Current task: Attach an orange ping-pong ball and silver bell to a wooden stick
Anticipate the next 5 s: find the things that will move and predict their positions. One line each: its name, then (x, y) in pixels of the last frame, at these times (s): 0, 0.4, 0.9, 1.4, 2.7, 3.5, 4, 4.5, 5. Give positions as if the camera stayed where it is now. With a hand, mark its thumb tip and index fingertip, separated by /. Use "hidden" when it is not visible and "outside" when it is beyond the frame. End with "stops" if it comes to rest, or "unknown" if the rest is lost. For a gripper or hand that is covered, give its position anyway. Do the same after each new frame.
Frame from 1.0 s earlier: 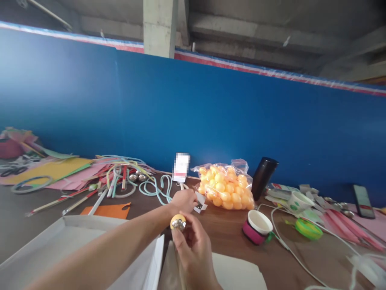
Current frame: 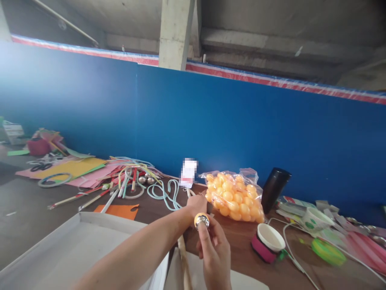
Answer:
orange ping-pong ball with silver metal cap: (201, 221) (201, 220) (191, 226) (188, 230) (210, 219) (188, 226) (187, 225) (186, 227) (186, 229)
left hand: (207, 209)/(205, 208) (202, 208)/(203, 208) (186, 221)/(185, 225) (182, 227)/(187, 237) (197, 230)/(198, 230) (178, 221)/(178, 226) (179, 224)/(180, 230) stops
right hand: (203, 224)/(201, 216) (202, 221)/(200, 215) (192, 225)/(192, 216) (189, 227)/(187, 221) (210, 218)/(209, 213) (191, 228)/(190, 215) (189, 230)/(189, 216) stops

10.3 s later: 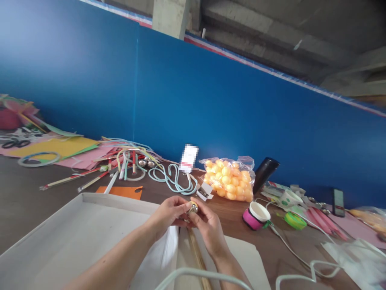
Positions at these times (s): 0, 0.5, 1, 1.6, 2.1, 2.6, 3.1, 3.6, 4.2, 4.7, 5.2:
orange ping-pong ball with silver metal cap: (193, 209) (193, 208) (194, 205) (192, 205) (186, 197) (185, 197) (180, 193) (179, 192) (178, 192) stops
small hammer with wooden handle: (197, 251) (197, 251) (197, 251) (197, 251) (197, 251) (190, 227) (197, 223) (201, 220) (200, 220) (201, 219) (196, 221)
left hand: (192, 202)/(188, 207) (192, 203)/(194, 207) (188, 197)/(193, 202) (193, 203)/(196, 204) (186, 195)/(188, 195) (184, 194)/(186, 195) (179, 190)/(180, 191) (178, 189)/(180, 187) (177, 189)/(178, 189) stops
right hand: (193, 211)/(192, 198) (194, 211)/(194, 196) (197, 207)/(193, 199) (194, 208)/(191, 200) (192, 218)/(191, 211) (193, 231)/(189, 220) (195, 217)/(189, 205) (198, 213)/(199, 196) (198, 216)/(198, 197) (198, 213)/(199, 197) (195, 214)/(196, 198)

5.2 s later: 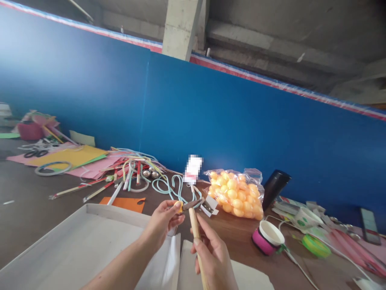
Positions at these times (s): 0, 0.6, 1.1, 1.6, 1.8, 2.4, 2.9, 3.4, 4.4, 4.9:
small hammer with wooden handle: (198, 242) (206, 239) (203, 239) (200, 241) (199, 242) (201, 241) (201, 241) (204, 241) (201, 242) (197, 243)
right hand: (198, 233)/(199, 214) (208, 233)/(207, 213) (203, 232)/(202, 214) (201, 233)/(201, 216) (200, 233)/(200, 216) (202, 233)/(202, 215) (202, 233)/(203, 215) (203, 232)/(203, 214) (202, 235)/(202, 217) (199, 236)/(199, 218)

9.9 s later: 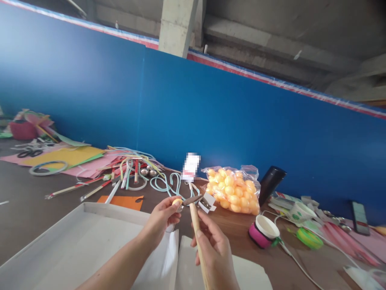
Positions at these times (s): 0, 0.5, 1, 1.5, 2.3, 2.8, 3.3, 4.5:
orange ping-pong ball with silver metal cap: (178, 205) (178, 206) (178, 205) (176, 205) (174, 203) (185, 215) (190, 225) (218, 211)
small hammer with wooden handle: (198, 238) (201, 237) (201, 237) (200, 238) (196, 252) (197, 263) stops
left hand: (180, 202)/(181, 199) (178, 199)/(181, 198) (177, 199)/(181, 197) (175, 199)/(180, 197) (172, 197)/(178, 197) (184, 205)/(190, 212) (189, 212)/(188, 223) (201, 204)/(202, 208)
right hand: (199, 228)/(199, 211) (201, 227)/(202, 210) (200, 228)/(200, 211) (201, 228)/(201, 211) (194, 237)/(190, 226) (194, 227)/(197, 209) (189, 229)/(188, 219) (220, 212)/(215, 211)

